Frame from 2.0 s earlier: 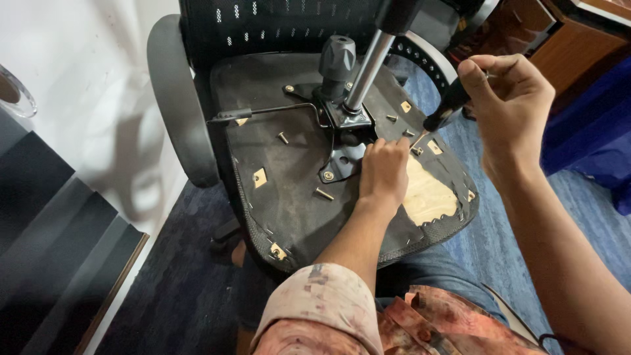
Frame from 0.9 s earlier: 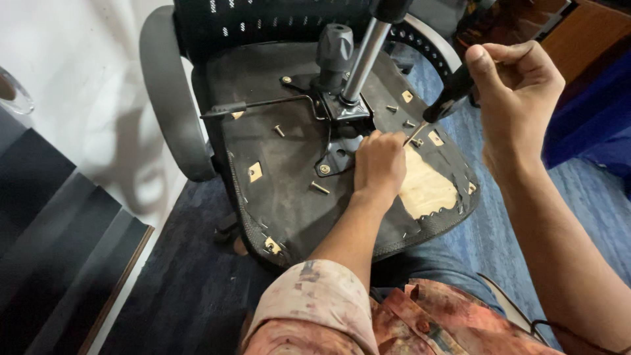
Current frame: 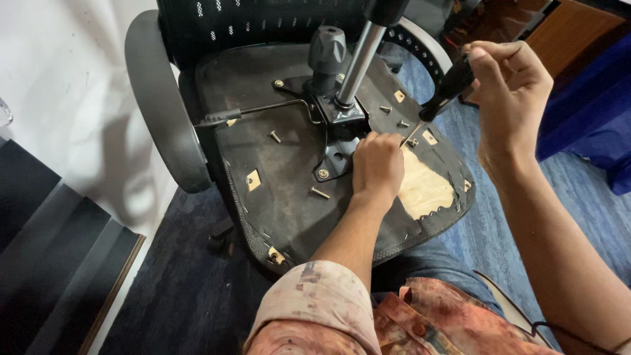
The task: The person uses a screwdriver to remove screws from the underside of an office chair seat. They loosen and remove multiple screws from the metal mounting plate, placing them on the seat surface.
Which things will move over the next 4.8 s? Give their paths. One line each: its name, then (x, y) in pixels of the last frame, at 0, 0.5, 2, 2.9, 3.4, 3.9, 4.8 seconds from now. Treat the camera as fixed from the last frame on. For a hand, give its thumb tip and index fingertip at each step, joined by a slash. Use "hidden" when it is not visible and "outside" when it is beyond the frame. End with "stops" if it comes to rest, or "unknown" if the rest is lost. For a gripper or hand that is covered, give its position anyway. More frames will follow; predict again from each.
right hand: (476, 44)/(475, 49) (472, 47)/(476, 46) (471, 59)/(482, 59) (465, 58)/(480, 61) (481, 53)/(492, 67) (465, 58)/(480, 56) (460, 63)/(480, 59)

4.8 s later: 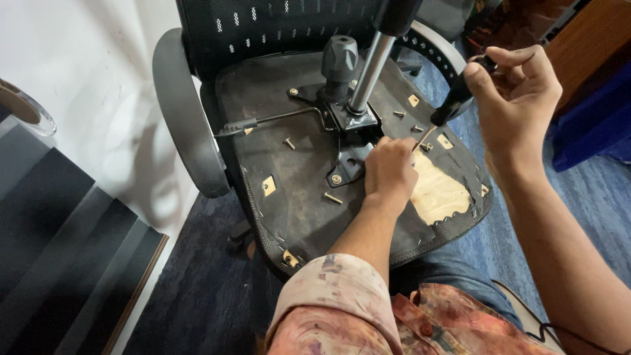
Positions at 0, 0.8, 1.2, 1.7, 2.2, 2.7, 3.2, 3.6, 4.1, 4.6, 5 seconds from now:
right hand: (472, 69)/(492, 63) (487, 54)/(503, 67) (482, 57)/(496, 53) (475, 58)/(484, 50) (473, 55)/(476, 53) (487, 56)/(492, 50) (495, 56)/(498, 51) (488, 50)/(492, 42) (474, 54)/(490, 50) (484, 51)/(495, 53) (487, 43)/(494, 46)

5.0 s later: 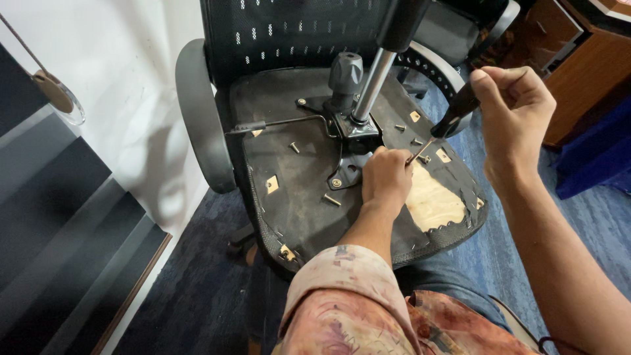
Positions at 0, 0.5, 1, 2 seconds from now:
left hand: (412, 163)/(410, 163) (414, 161)/(411, 157) (412, 163)/(410, 160) (409, 163)/(414, 147)
right hand: (477, 67)/(484, 70) (484, 71)/(488, 73) (484, 82)/(488, 78) (485, 80)/(485, 76)

